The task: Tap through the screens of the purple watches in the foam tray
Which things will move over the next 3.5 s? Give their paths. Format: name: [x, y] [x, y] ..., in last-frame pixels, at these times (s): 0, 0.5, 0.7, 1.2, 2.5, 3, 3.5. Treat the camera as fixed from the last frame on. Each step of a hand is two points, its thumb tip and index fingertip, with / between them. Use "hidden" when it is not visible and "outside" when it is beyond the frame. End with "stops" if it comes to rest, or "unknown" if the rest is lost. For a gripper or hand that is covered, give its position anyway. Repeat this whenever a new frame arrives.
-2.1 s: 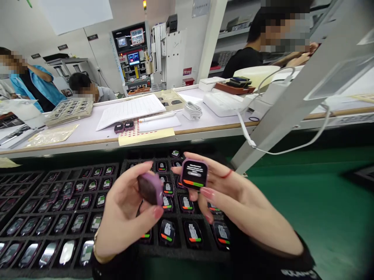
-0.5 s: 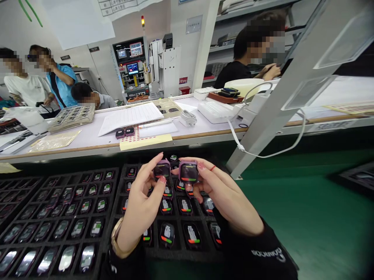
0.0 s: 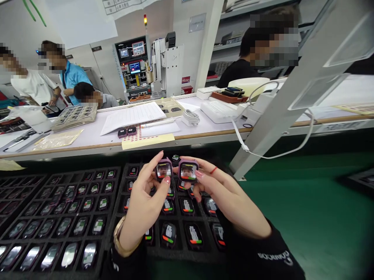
purple smartwatch: [164, 170] [163, 171] [165, 171] [167, 172] [163, 175] [150, 189] [154, 194]
purple smartwatch: [188, 171] [187, 171] [188, 171] [189, 173] [191, 174] [214, 183] hidden
left hand: [169, 177]/[162, 153] [168, 176]/[163, 154] [172, 179]/[165, 154] [168, 174]/[169, 157] [169, 178]/[164, 160] [156, 197]/[152, 179] [159, 200]/[157, 182]
right hand: [190, 168]/[180, 158] [185, 176]/[180, 159] [186, 176]/[181, 160] [185, 175]/[180, 163] [187, 181]/[180, 163] [211, 193]/[206, 175] [198, 167]/[197, 165]

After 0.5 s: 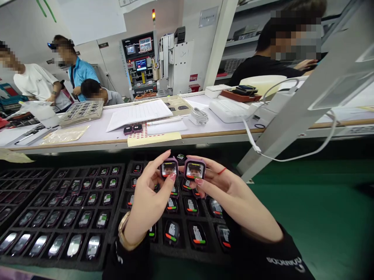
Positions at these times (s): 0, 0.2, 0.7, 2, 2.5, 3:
purple smartwatch: [169, 169] [172, 169] [174, 170] [169, 173] [154, 187] [157, 191]
purple smartwatch: [195, 170] [195, 170] [197, 172] [199, 173] [220, 184] hidden
left hand: [175, 174]/[170, 152] [179, 178]/[172, 152] [174, 172]/[176, 155] [175, 176]/[171, 158] [159, 195]/[157, 176] [162, 198]/[161, 180]
right hand: [193, 175]/[187, 158] [193, 174]/[187, 159] [192, 173]/[187, 161] [194, 180]/[186, 161] [217, 193]/[211, 175] [204, 167]/[202, 164]

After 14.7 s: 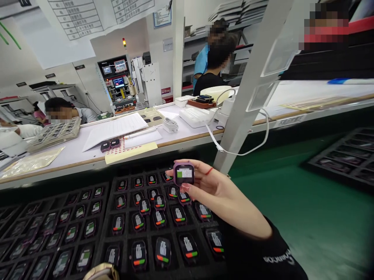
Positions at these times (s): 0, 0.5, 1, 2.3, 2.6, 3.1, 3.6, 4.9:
purple smartwatch: [184, 174] [184, 176] [175, 187] hidden hidden hidden hidden hidden
black foam tray of watches: [165, 216] [165, 216] [165, 216] [170, 208] [169, 207] [168, 205] stops
right hand: [181, 180]/[173, 164] [180, 179]/[172, 165] [168, 201]/[165, 173] [260, 232]/[251, 211] [255, 231]/[243, 218] [255, 221]/[238, 205] [255, 218]/[246, 201] [233, 213]/[224, 195]

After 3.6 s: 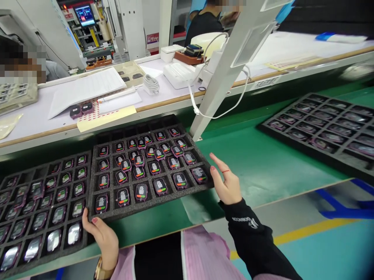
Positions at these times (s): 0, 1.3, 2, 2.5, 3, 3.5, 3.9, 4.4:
left hand: [96, 217]/[83, 209] [95, 215]/[85, 209] [96, 216]/[87, 209] [96, 217]/[88, 210] [95, 219]/[90, 211] [95, 220]/[92, 211] [97, 221]/[92, 212] [100, 222]/[105, 212]
right hand: [210, 166]/[207, 155] [195, 165]/[191, 152] [181, 171]/[170, 164] [161, 181]/[147, 171] [142, 185]/[130, 172] [124, 193]/[118, 185] [110, 198]/[104, 187] [121, 190]/[107, 179]

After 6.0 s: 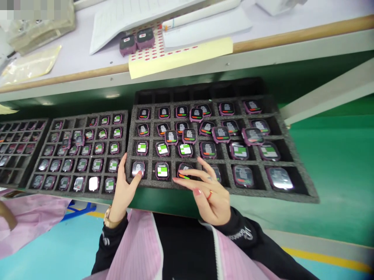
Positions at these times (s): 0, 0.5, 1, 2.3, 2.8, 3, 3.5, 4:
black foam tray of watches: [209, 140] [212, 134] [213, 134] [203, 137] [202, 137] [200, 137] [200, 140] [203, 142]
left hand: [139, 171]/[126, 154] [137, 171]/[130, 158] [172, 182]/[184, 183] [173, 177]/[180, 179] [174, 177]/[181, 179] [174, 178]/[182, 180] stops
right hand: [194, 187]/[176, 182] [238, 187]/[214, 180] [268, 192]/[238, 171] [343, 185]/outside [309, 175]/[294, 157] [306, 175]/[292, 158] [304, 172]/[290, 159] [304, 131]/[293, 118]

